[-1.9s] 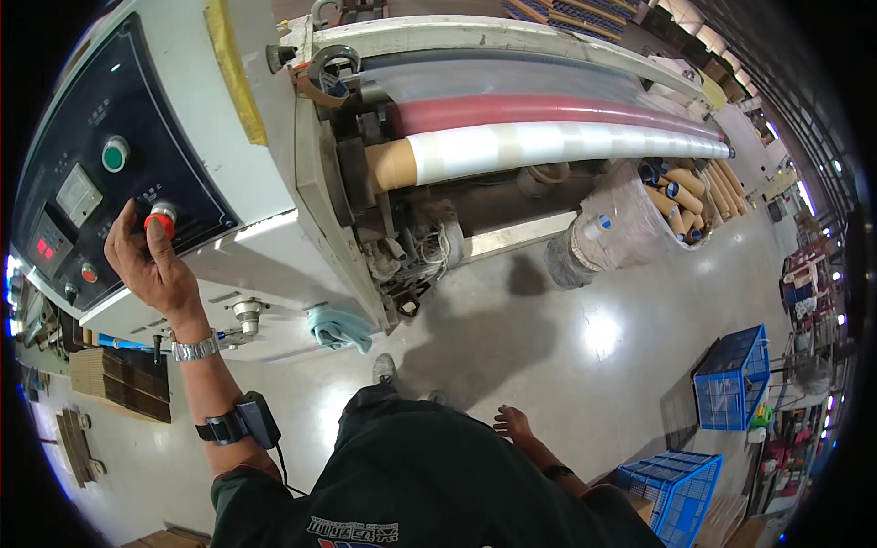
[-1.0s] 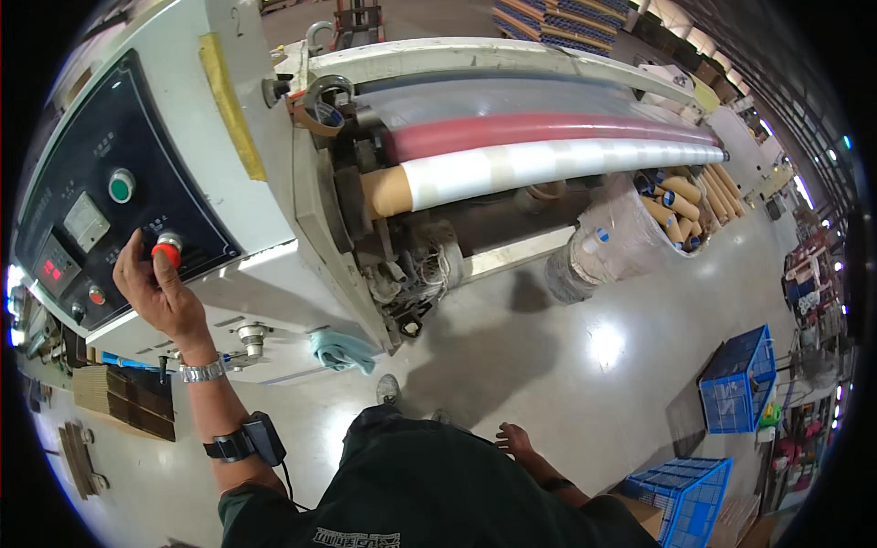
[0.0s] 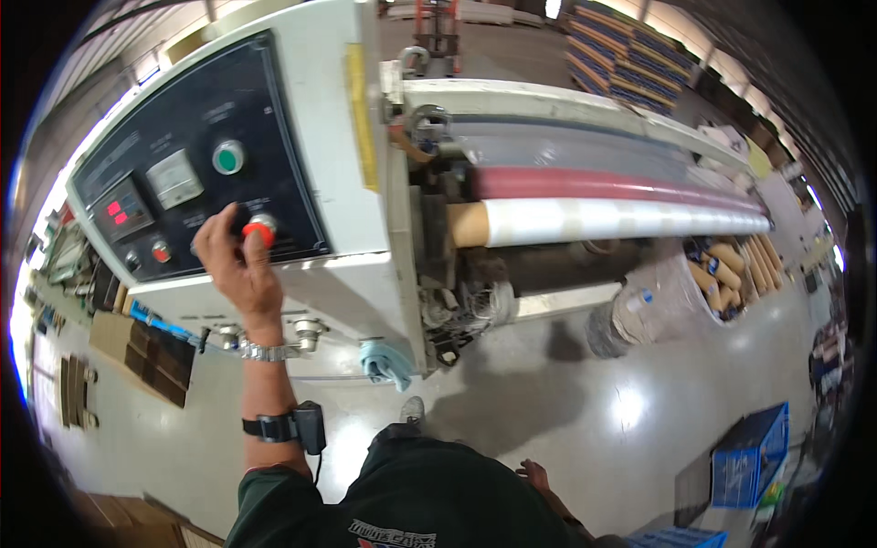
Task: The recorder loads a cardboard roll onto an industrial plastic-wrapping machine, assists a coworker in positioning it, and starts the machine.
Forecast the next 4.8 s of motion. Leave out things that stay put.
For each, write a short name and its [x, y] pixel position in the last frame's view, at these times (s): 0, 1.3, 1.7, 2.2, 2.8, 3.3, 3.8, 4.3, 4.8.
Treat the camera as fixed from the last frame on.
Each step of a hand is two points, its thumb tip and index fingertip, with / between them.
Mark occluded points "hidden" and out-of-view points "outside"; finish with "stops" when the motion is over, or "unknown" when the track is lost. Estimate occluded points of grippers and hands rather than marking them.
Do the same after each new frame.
left hand: [255, 226]/[236, 206] [244, 221]/[230, 198] [248, 221]/[234, 197] [236, 225]/[222, 202] [245, 225]/[231, 203] [247, 227]/[231, 202] [249, 227]/[232, 197] [216, 247]/[215, 213] [182, 348]/[175, 337]

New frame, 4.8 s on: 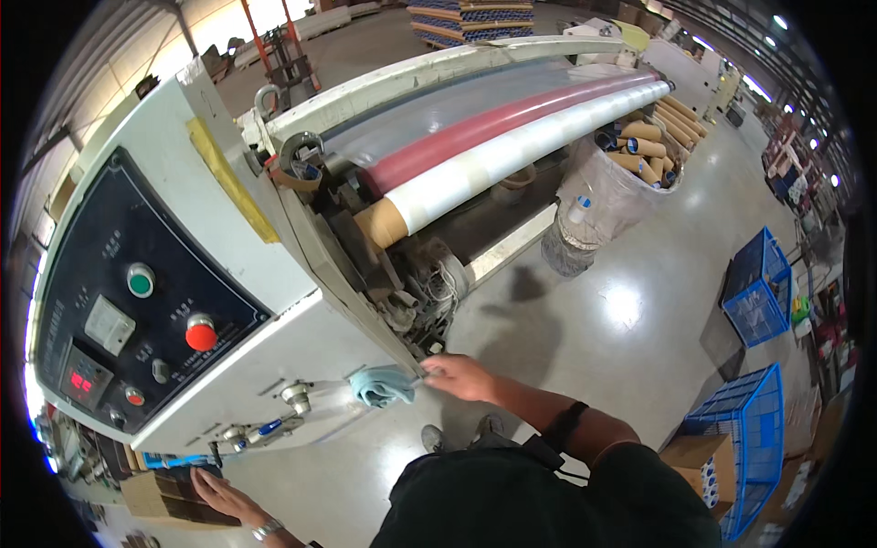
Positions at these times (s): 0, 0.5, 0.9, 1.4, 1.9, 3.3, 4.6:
left hand: [203, 475]/[192, 468] [237, 444]/[226, 434] [248, 438]/[244, 433] [247, 433]/[245, 431] [248, 433]/[245, 432] [245, 434]/[248, 440] [275, 475]/[264, 470]
right hand: [428, 382]/[425, 367] [291, 444]/[274, 421] [286, 439]/[275, 421] [266, 436]/[269, 433] [266, 435]/[269, 434] [268, 435]/[272, 432] [377, 382]/[372, 372]

